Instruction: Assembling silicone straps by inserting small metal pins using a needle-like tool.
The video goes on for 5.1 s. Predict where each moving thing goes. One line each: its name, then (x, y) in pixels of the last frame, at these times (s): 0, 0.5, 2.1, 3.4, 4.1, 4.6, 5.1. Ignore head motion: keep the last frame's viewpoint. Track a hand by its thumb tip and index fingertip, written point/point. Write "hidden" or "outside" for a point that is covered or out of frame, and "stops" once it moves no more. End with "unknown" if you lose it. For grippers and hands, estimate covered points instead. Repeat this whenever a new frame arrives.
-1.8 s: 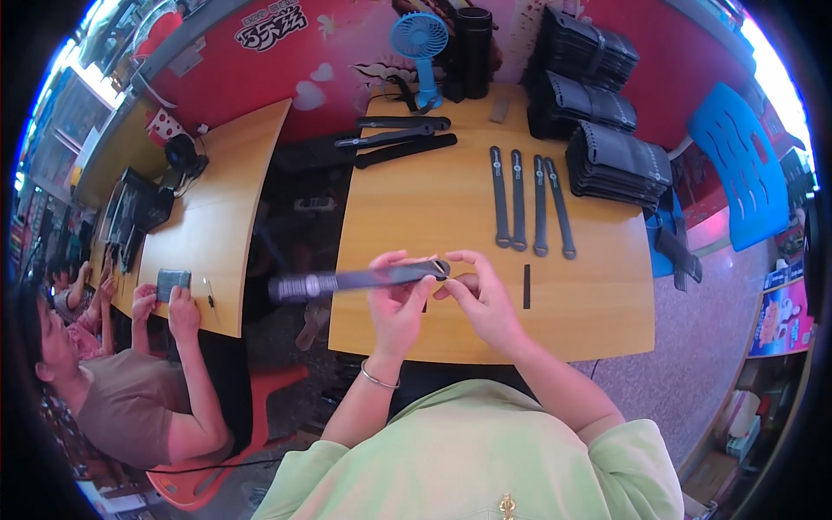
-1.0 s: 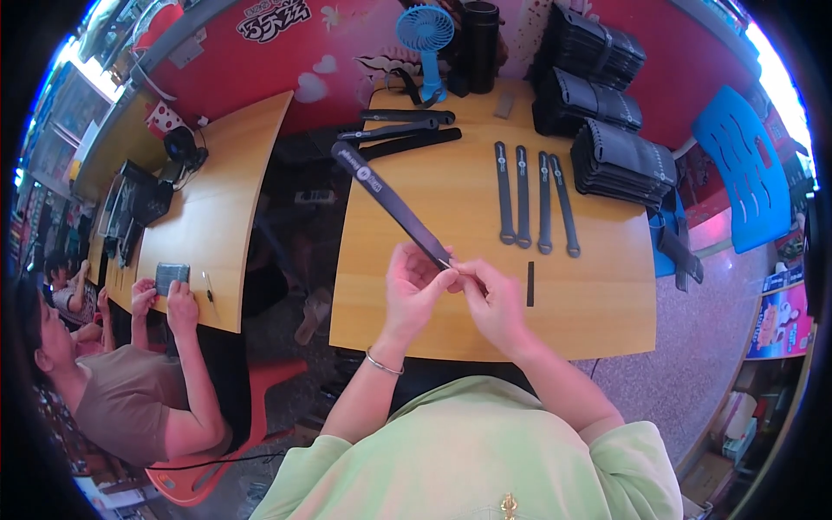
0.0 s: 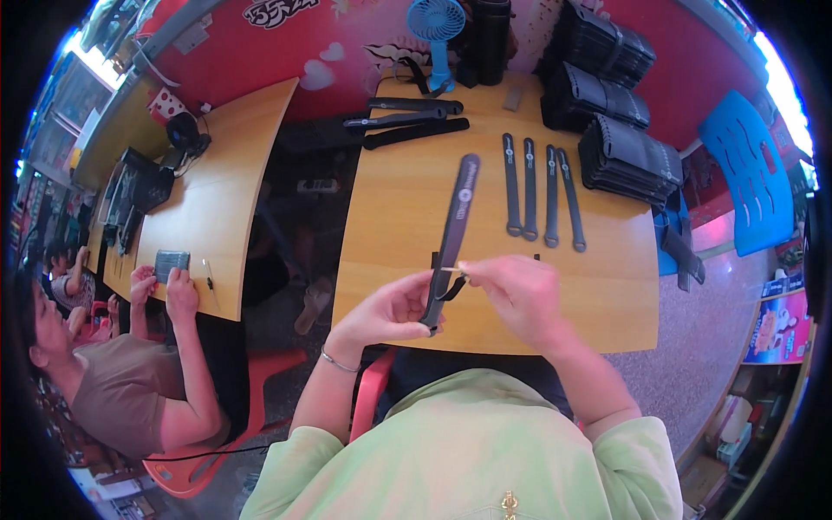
stack of dark gray straps: (452, 239) (443, 235) (365, 267) (377, 243) (362, 240) (470, 230) (603, 230)
thin needle-like pick: (452, 269) (494, 292) (529, 69) (484, 218) (447, 273) (727, 212) hidden
dark gray strap with logo: (454, 234) (445, 231) (508, 84) (490, 182) stops
left hand: (438, 323)/(448, 279) (443, 286)/(457, 279) (363, 311)/(381, 315) (377, 280)/(405, 276) (412, 267)/(411, 237) (494, 279)/(504, 272) (589, 308)/(592, 310)
right hand: (486, 275)/(476, 261) (490, 311)/(491, 273) (527, 80)/(529, 78) (498, 225)/(495, 208) (467, 286)/(453, 257) (806, 224)/(796, 236) unknown

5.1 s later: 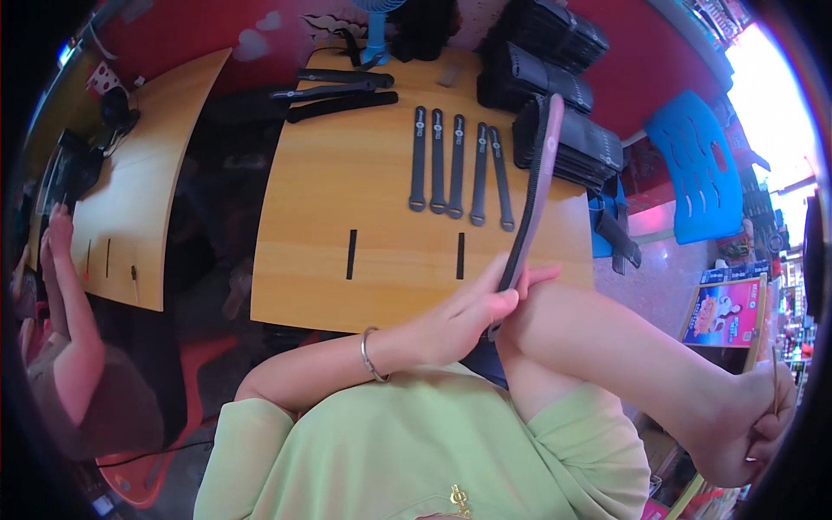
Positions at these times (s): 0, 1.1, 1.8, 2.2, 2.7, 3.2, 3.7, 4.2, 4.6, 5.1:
stack of dark gray straps: (536, 208) (514, 206) (512, 180) (457, 184) (405, 192) (374, 204) (374, 207) (335, 204) (314, 221) (299, 239)
thin needle-like pick: (775, 377) (767, 403) hidden (758, 425) (660, 319) (497, 256) (477, 268) (426, 278) (420, 270) (418, 269)
left hand: (520, 291)/(523, 293) (500, 276)/(509, 273) (498, 270)/(503, 267) (443, 221)/(458, 247) (406, 213)/(426, 229) (373, 225)/(399, 234) (376, 233)/(402, 241) (394, 247)/(400, 222) (398, 252)/(392, 227) (400, 257)/(386, 231)

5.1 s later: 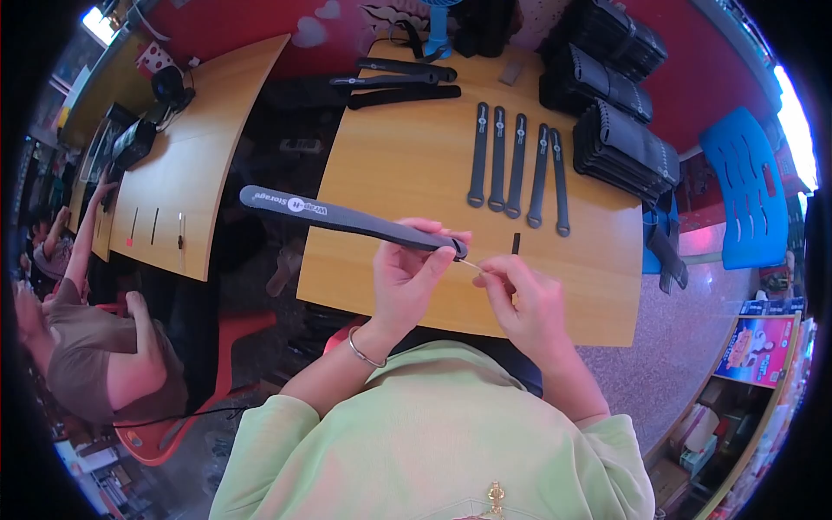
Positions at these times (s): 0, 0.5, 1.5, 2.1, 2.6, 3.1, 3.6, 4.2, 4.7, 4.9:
stack of dark gray straps: (354, 222) (344, 236) (345, 289) (356, 247) (355, 263) (347, 239) (353, 186) (370, 177) stops
thin needle-like pick: (471, 264) (467, 260) (438, 236) (441, 228) (426, 227) (429, 227) (432, 219) (445, 236) (430, 220) (421, 219)
left hand: (454, 250)/(442, 222) (450, 250)/(438, 226) (433, 238)/(418, 224) (426, 225)/(420, 210) (427, 226)/(429, 237) (427, 225)/(429, 233) (444, 228)/(443, 226) (443, 237)/(441, 238) (432, 245)/(421, 260) (426, 253)/(416, 269)
right hand: (496, 273)/(494, 267) (488, 268)/(491, 264) (451, 239)/(448, 239) (449, 239)/(456, 207) (454, 243)/(446, 199) (461, 233)/(441, 206) (458, 236)/(447, 214) (457, 238)/(452, 231) (459, 228)/(450, 218) (461, 219)/(450, 210)

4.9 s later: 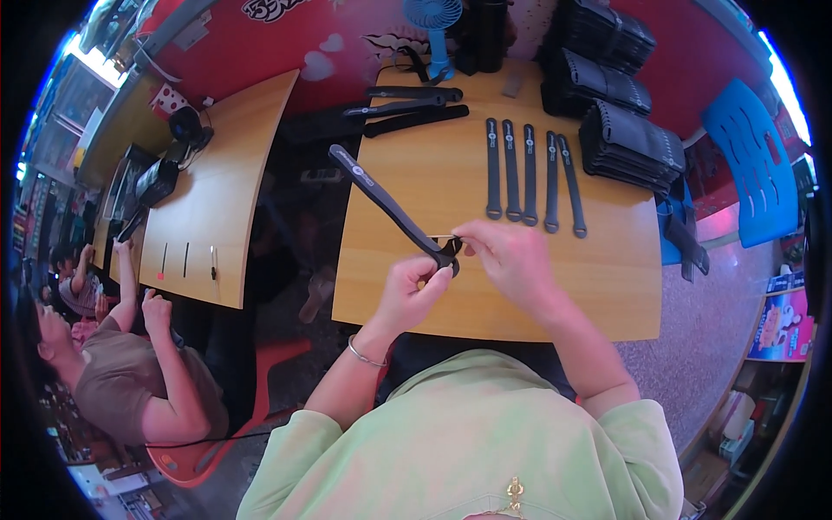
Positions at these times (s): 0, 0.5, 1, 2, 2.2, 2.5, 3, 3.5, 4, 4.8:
stack of dark gray straps: (391, 208) (443, 209) (429, 246) (372, 273) (374, 258) (368, 249) (372, 251) (372, 248) (400, 236) (372, 234)
thin needle-like pick: (443, 237) (461, 233) (484, 249) (462, 229) (459, 226) (454, 222) (455, 197) (457, 225) (458, 263) (461, 257)
dark gray strap with logo: (391, 207) (442, 205) (428, 236) (594, 99) (477, 146) (457, 184) (467, 165) stops
left hand: (451, 268)/(443, 283) (457, 267)/(457, 251) (442, 249)/(451, 234) (374, 287)/(387, 288) (368, 263)/(397, 258) (363, 253)/(389, 238) (363, 251)/(384, 232) (367, 249)/(385, 230) (425, 247)/(434, 225) (437, 249)/(425, 225)
right hand: (481, 233)/(470, 226) (502, 244)/(487, 227) (483, 281)/(479, 230) (573, 89)/(568, 84) (503, 151)/(497, 136) (468, 228)/(464, 207) (460, 213)/(469, 187) (450, 236)/(451, 204) (463, 273)/(453, 248) (489, 268)/(474, 243)

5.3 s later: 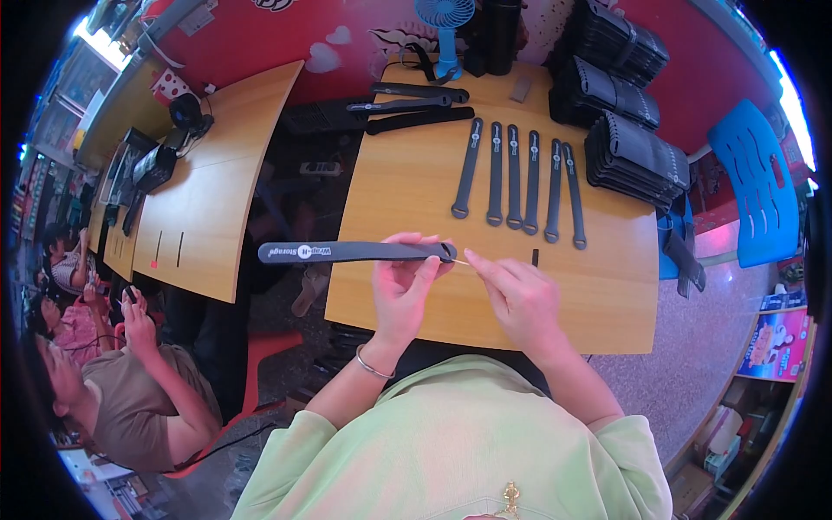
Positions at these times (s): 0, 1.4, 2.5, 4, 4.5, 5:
stack of dark gray straps: (358, 251) (365, 288) (375, 307) (383, 297) (375, 295) (365, 250)
thin needle-like pick: (459, 261) (452, 257) (453, 257) (446, 253) (445, 256) (449, 237)
left hand: (438, 256)/(423, 231) (440, 255)/(423, 240) (440, 258)/(426, 251) (445, 255)/(444, 257) (446, 256)/(454, 257) (455, 246)/(457, 245)
right hand: (490, 275)/(475, 250) (465, 265)/(464, 272) (467, 261)/(471, 264) (464, 259)/(470, 255) (472, 263)/(461, 243) (472, 249)/(464, 233)

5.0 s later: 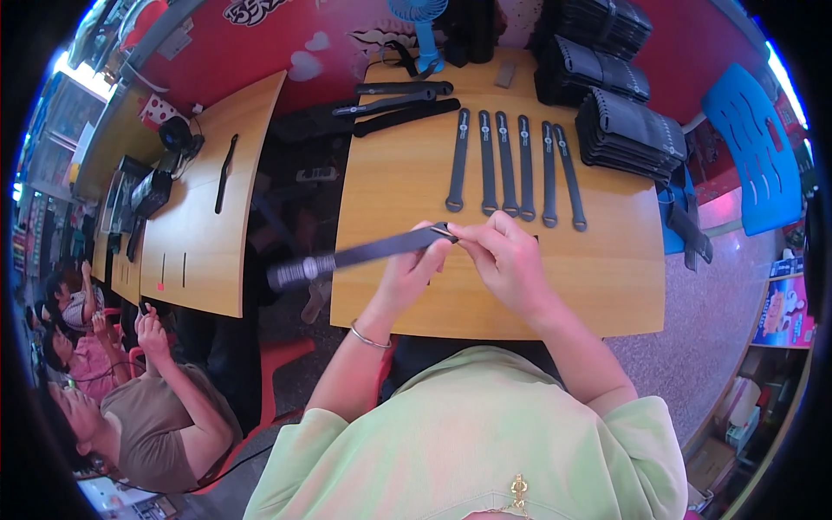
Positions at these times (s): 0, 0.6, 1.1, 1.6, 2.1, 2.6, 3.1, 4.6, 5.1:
stack of dark gray straps: (361, 253) (373, 219) (386, 197) (394, 192) (394, 224) (387, 226) (437, 235) (349, 246) (348, 250)
thin needle-like pick: (443, 233) (451, 242) (463, 249) (457, 228) (456, 235) (505, 218) hidden (413, 202) (410, 195)
dark gray strap with logo: (459, 160) (459, 160) (459, 160) (459, 160) (459, 160) (459, 160) (459, 160) (419, 166) hidden
dark gray strap with logo: hidden hidden hidden (394, 191) (393, 221) (387, 222) (437, 236) (418, 169) (423, 170)
left hand: (451, 241)/(454, 239) (458, 247)/(456, 245) (461, 252)/(459, 249) (462, 258)/(456, 263) (454, 252)/(450, 238) (417, 239)/(424, 222) (450, 257)/(464, 249) (348, 252)/(371, 239) (344, 251)/(365, 238)
right hand: (468, 243)/(458, 227) (473, 251)/(470, 243) (478, 251)/(473, 245) (482, 230)/(476, 218) (498, 244)/(481, 228) (519, 234)/(511, 215) (464, 247)/(461, 234) (431, 201)/(420, 193) (432, 202)/(422, 189)

